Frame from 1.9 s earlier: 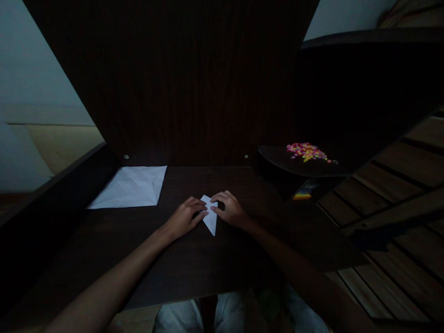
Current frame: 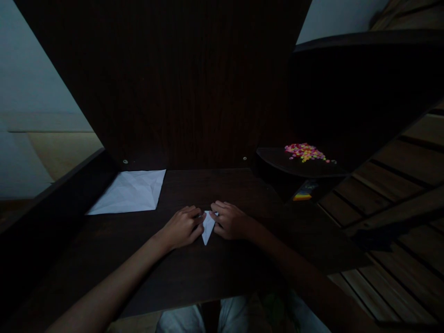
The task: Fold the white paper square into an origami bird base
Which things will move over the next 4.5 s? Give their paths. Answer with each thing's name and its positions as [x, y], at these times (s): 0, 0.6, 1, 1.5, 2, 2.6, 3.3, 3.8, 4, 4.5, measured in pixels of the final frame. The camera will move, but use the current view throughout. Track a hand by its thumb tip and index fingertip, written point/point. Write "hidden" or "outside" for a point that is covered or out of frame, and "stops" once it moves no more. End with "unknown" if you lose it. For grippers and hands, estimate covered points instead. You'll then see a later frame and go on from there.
folded white origami paper: [207, 226] [207, 226] [207, 226] [208, 223] [209, 212] [205, 207] [204, 210] [205, 206] stops
left hand: [203, 225]/[205, 223] [206, 219]/[206, 219] [207, 220]/[211, 215] [203, 221]/[210, 213] [202, 211]/[201, 194] [198, 205]/[200, 201] [200, 223]/[204, 214] [202, 219]/[205, 217] [202, 213]/[204, 213] [200, 211]/[205, 210]
right hand: [213, 226]/[211, 218] [211, 220]/[212, 218] [212, 220]/[210, 217] [213, 216]/[210, 211] [213, 200]/[213, 202] [216, 203]/[212, 198] [211, 224]/[210, 218] [210, 219]/[209, 217] [210, 213]/[209, 213] [209, 211]/[206, 211]

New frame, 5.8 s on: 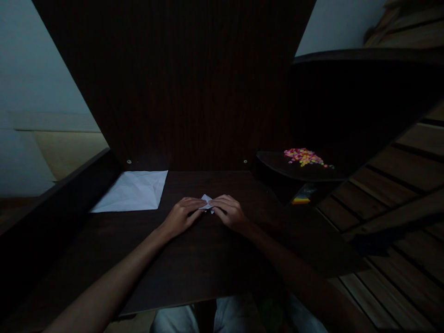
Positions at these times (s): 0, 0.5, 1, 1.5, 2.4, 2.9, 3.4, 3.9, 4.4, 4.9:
folded white origami paper: [207, 203] [208, 204] [210, 204] [209, 205] [208, 216] stops
left hand: [203, 211]/[210, 206] [197, 209]/[213, 199] [198, 203]/[204, 200] [201, 202]/[200, 195] [200, 220]/[203, 212] [199, 224]/[201, 210] [199, 219]/[201, 214] [197, 215]/[203, 207] [196, 216]/[203, 204] [200, 208]/[201, 195]
right hand: [213, 208]/[207, 206] [219, 206]/[210, 204] [219, 207]/[213, 201] [223, 198]/[223, 199] [216, 211]/[212, 210] [216, 226]/[212, 212] [217, 225]/[212, 209] [217, 224]/[211, 205] [218, 225]/[210, 204] [216, 208]/[211, 201]

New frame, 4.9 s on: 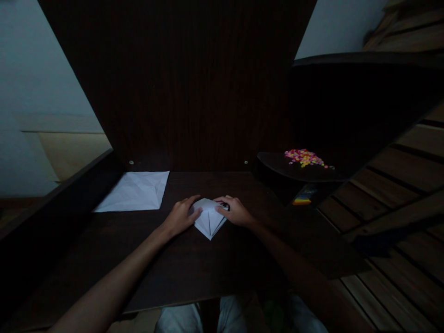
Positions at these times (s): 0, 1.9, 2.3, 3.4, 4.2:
left hand: [201, 208]/[202, 196] [200, 213]/[203, 199] [205, 215]/[205, 198] [204, 204]/[210, 201] [196, 211]/[203, 207]
right hand: [217, 208]/[212, 202] [219, 215]/[218, 209] [219, 215]/[219, 205] [225, 200]/[223, 198] [224, 204]/[223, 205]

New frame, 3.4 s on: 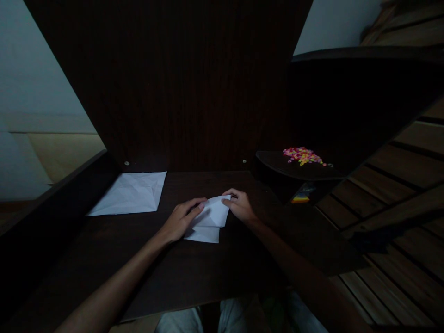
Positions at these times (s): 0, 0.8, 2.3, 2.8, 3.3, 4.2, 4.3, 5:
folded white origami paper: [210, 218] [203, 212] [200, 210] [199, 209] [198, 209] [195, 208] [194, 208] [192, 204]
left hand: [203, 205]/[209, 201] [195, 212]/[202, 208] [204, 220]/[209, 207] [204, 217]/[206, 205] [204, 217]/[205, 206] [202, 215]/[206, 204] [201, 214]/[205, 200] [201, 209]/[203, 197]
right hand: [224, 200]/[222, 198] [223, 204]/[222, 205] [217, 212]/[217, 214] [220, 212]/[220, 213] [220, 216]/[222, 216] [216, 216]/[211, 213] [217, 214]/[213, 212] [201, 226]/[199, 205]

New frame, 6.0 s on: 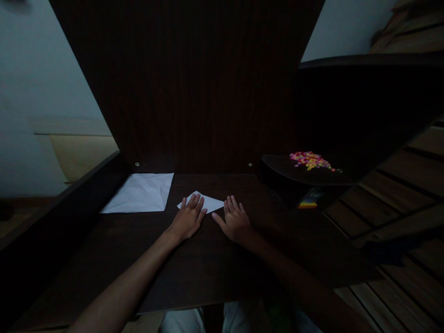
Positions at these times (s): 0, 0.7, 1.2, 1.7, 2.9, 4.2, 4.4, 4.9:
folded white origami paper: [202, 203] [213, 211] [214, 213] [213, 213] [212, 212] [211, 216] stops
left hand: [206, 211]/[205, 200] [206, 221]/[214, 219] [209, 222]/[218, 215] [209, 227]/[216, 211] [206, 220]/[206, 208] [202, 211]/[203, 210] [201, 211]/[202, 211] [200, 211]/[200, 214]
right hand: [213, 215]/[223, 201] [223, 206]/[229, 194] [216, 215]/[215, 205] [213, 233]/[213, 201] [213, 226]/[215, 203] [221, 212]/[218, 205] [221, 213]/[220, 213] [221, 212]/[221, 213]

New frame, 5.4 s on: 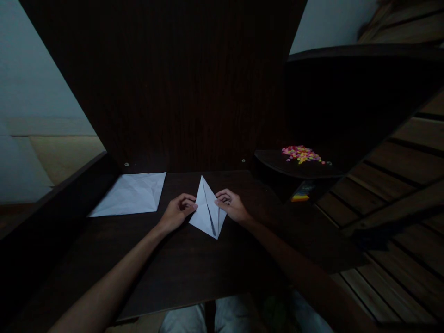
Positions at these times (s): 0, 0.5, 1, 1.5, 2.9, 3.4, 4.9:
folded white origami paper: [207, 209] [207, 212] [204, 211] [204, 205] [198, 202] [199, 203] [206, 214]
left hand: [198, 206]/[195, 202] [199, 207]/[194, 199] [202, 208]/[198, 197] [197, 203]/[189, 198] [196, 202]/[190, 191] [197, 213]/[195, 201] [205, 229]/[208, 206]
right hand: [215, 202]/[217, 197] [214, 204]/[218, 198] [210, 209]/[215, 195] [208, 211]/[210, 198] [210, 215]/[206, 201] [213, 214]/[209, 207] [209, 224]/[203, 210]

